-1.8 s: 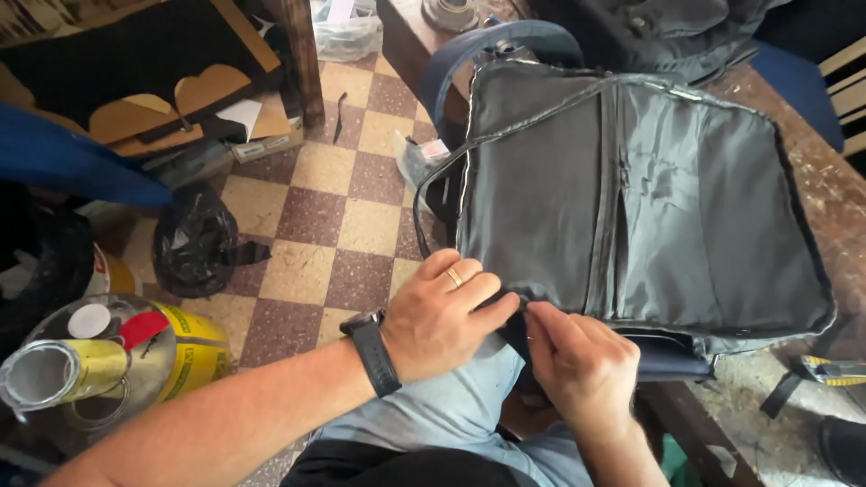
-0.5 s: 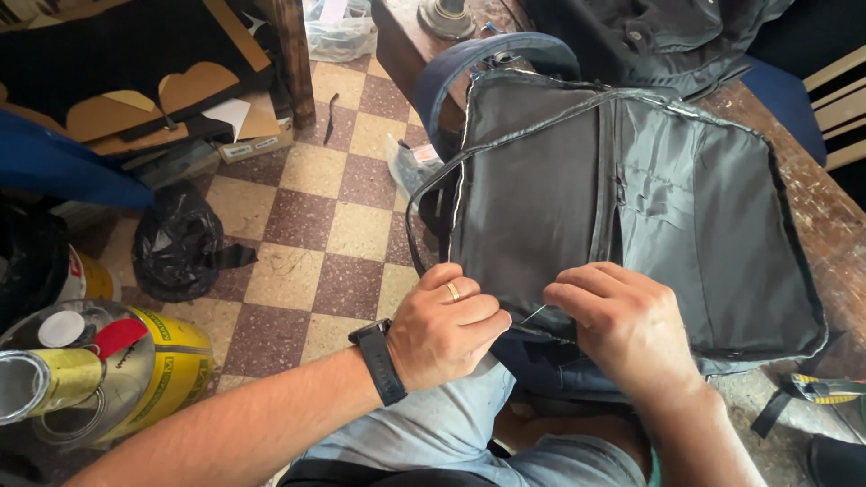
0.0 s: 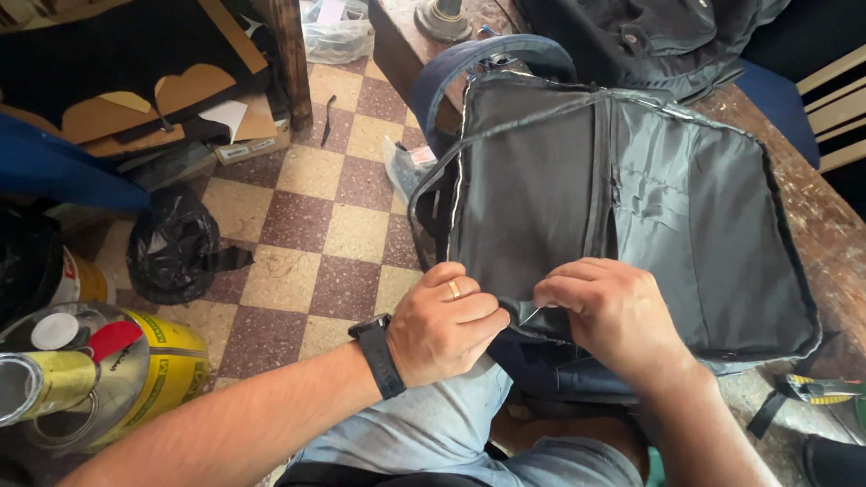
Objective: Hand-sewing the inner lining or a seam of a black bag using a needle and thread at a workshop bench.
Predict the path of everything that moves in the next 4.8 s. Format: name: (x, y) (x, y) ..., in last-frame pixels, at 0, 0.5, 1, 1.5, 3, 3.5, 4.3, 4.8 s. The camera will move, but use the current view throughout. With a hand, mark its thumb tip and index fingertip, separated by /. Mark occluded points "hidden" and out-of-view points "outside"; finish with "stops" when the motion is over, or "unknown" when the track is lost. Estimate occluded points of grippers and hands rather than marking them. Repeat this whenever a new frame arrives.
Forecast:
black and navy backpack: (612, 223) (606, 220) (608, 223) (605, 222) (614, 227) (620, 237) stops
sewing needle with thread: (532, 315) (523, 314) (530, 313) (527, 322) hidden hidden (529, 361) (504, 336)
left hand: (503, 310)/(504, 316) (497, 307)/(501, 315) (494, 306)/(493, 326) (492, 305)/(497, 325) (520, 313)/(495, 320) (526, 322)/(499, 326) (497, 309)/(496, 322) (490, 310)/(494, 324)
right hand: (565, 285)/(551, 306) (539, 287)/(538, 301) (579, 278)/(545, 295) (569, 277)/(541, 297) unknown

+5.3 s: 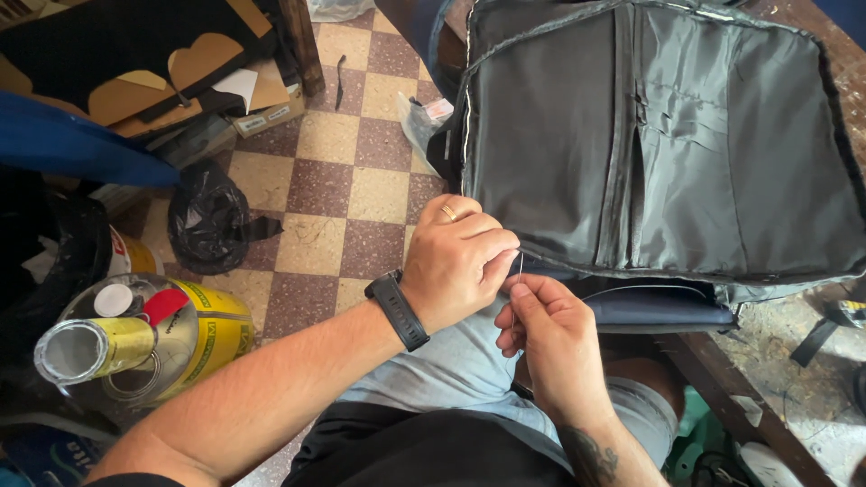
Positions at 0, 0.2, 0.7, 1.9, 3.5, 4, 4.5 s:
sewing needle with thread: (521, 266) (520, 266) (519, 257) (527, 250) hidden hidden hidden
left hand: (504, 242)/(507, 255) (506, 241)/(506, 257) (501, 245)/(505, 255) (494, 243)/(503, 266) (508, 251)/(514, 276) (519, 260)/(522, 267) (510, 256)/(517, 262)
right hand: (518, 289)/(502, 288) (517, 287)/(504, 286) (520, 278)/(505, 277) (527, 294)/(509, 295) outside unknown

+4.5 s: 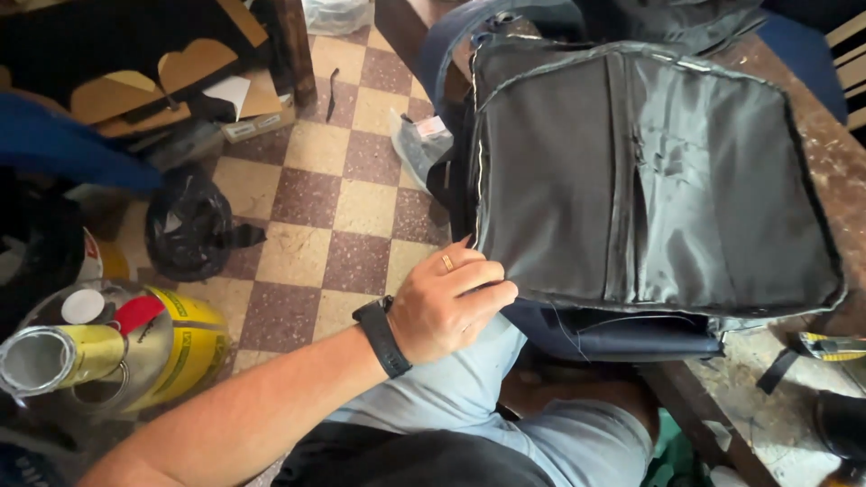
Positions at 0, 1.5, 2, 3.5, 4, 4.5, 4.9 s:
black and navy backpack: (636, 183) (629, 179) (631, 178) (652, 185) (673, 203) (663, 202) (653, 194)
sewing needle with thread: hidden (530, 280) (515, 299) hidden hidden hidden hidden
left hand: (507, 285)/(513, 290) (498, 265)/(493, 290) (509, 266)/(499, 286) (522, 275)/(509, 285) (559, 307)/(554, 316) (515, 318)/(534, 299) (478, 198)/(495, 217)
right hand: (755, 416)/(764, 346) (581, 243)/(540, 259) (563, 264)/(530, 277) unknown

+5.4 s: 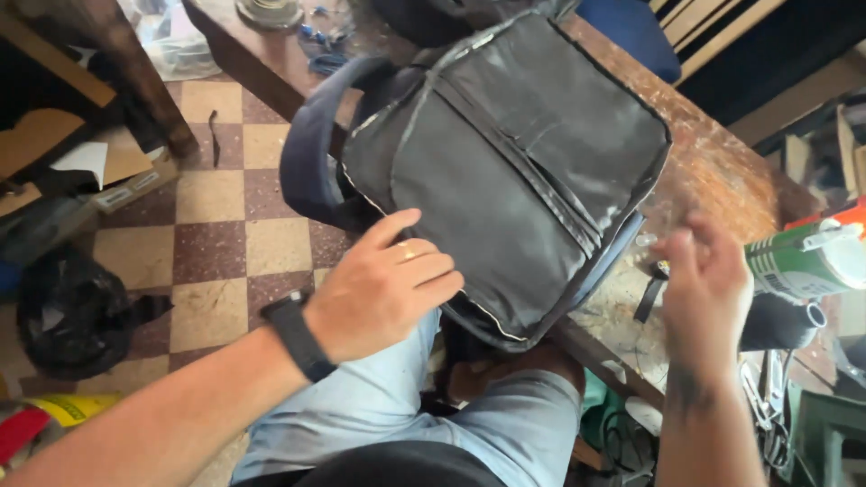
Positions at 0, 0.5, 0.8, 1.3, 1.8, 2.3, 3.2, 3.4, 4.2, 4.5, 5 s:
black and navy backpack: (498, 176) (518, 178) (530, 177) (547, 181) (544, 181) (549, 182) (562, 186) (560, 184) (559, 183) (562, 191) (574, 197)
sewing needle with thread: hidden hidden (550, 352) (553, 354) (542, 356) (531, 357) (583, 324) (576, 326) (552, 332) (534, 334) (531, 334)
left hand: (437, 269)/(448, 286) (489, 374)/(491, 342) (510, 342)/(500, 357) (507, 343)/(516, 339) (503, 334)/(511, 326) (512, 351)/(513, 349) (552, 331)/(539, 342) (548, 327)/(542, 335) (536, 326)/(532, 331) (533, 331)/(537, 332) (542, 329)/(543, 338)
right hand: (670, 239)/(666, 226) (536, 339)/(525, 347) (523, 338)/(507, 361) (519, 336)/(513, 355) (520, 336)/(529, 341) (531, 331)/(527, 326) (628, 327)/(605, 315) (609, 302)/(586, 300) (556, 354)/(551, 348) (539, 358)/(532, 353) (541, 357)/(534, 351)

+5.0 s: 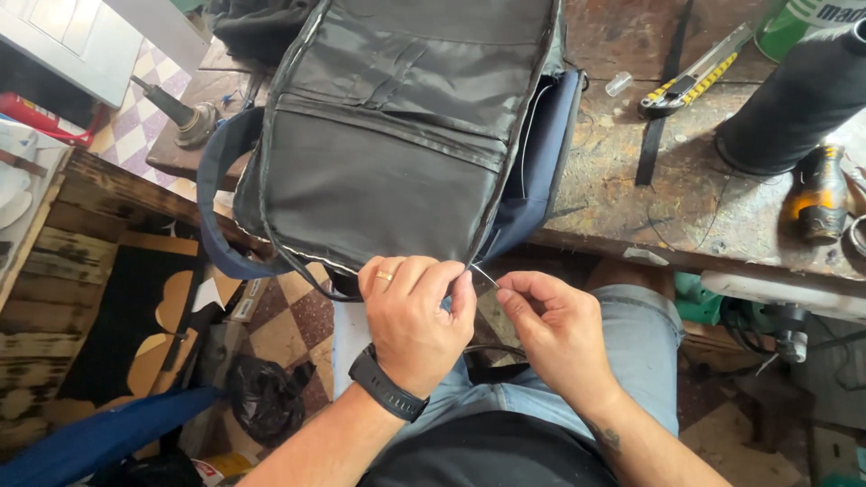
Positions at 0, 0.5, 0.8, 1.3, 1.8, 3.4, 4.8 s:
black and navy backpack: (399, 129) (400, 129) (396, 131) (388, 131) (366, 131) (323, 161) (315, 162)
sewing needle with thread: (484, 275) (484, 275) (481, 275) (456, 264) (444, 248) hidden (450, 284)
left hand: (458, 271)/(459, 280) (456, 270)/(457, 272) (458, 272)/(461, 275) (452, 276)/(456, 277) (428, 275)/(438, 284) (396, 290)/(410, 294) (378, 271)/(399, 282)
right hand: (504, 292)/(498, 289) (500, 287)/(497, 289) (497, 284)/(497, 286) (476, 270)/(473, 269) (479, 276)/(475, 272) (853, 233)/(704, 157) (470, 229)/(438, 264)

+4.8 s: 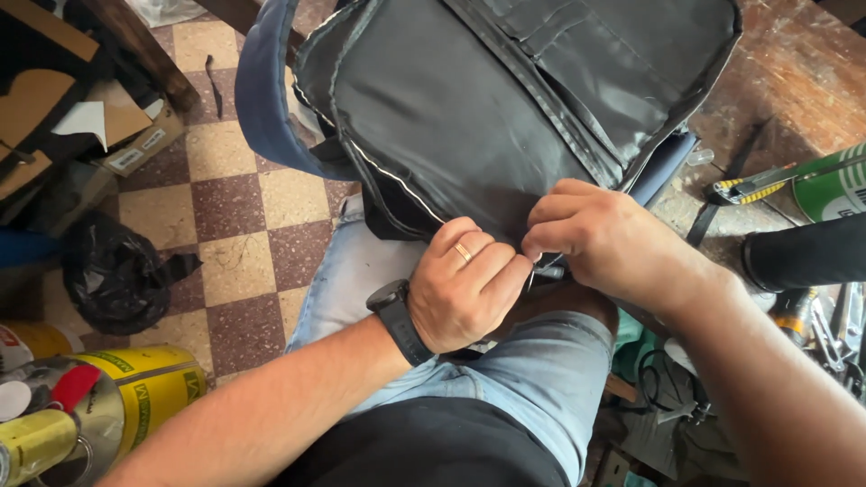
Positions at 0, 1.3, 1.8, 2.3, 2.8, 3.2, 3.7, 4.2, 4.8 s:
black and navy backpack: (507, 88) (535, 81) (547, 82) (558, 82) (555, 77) (558, 80) (556, 83) (556, 83) (569, 85)
left hand: (525, 250)/(521, 265) (532, 262)/(525, 259) (539, 261)/(535, 258) (532, 264)/(535, 274) (546, 269)/(586, 253) (541, 269)/(616, 245) (543, 264)/(574, 266) (546, 272)/(546, 269) (582, 260)/(574, 263)

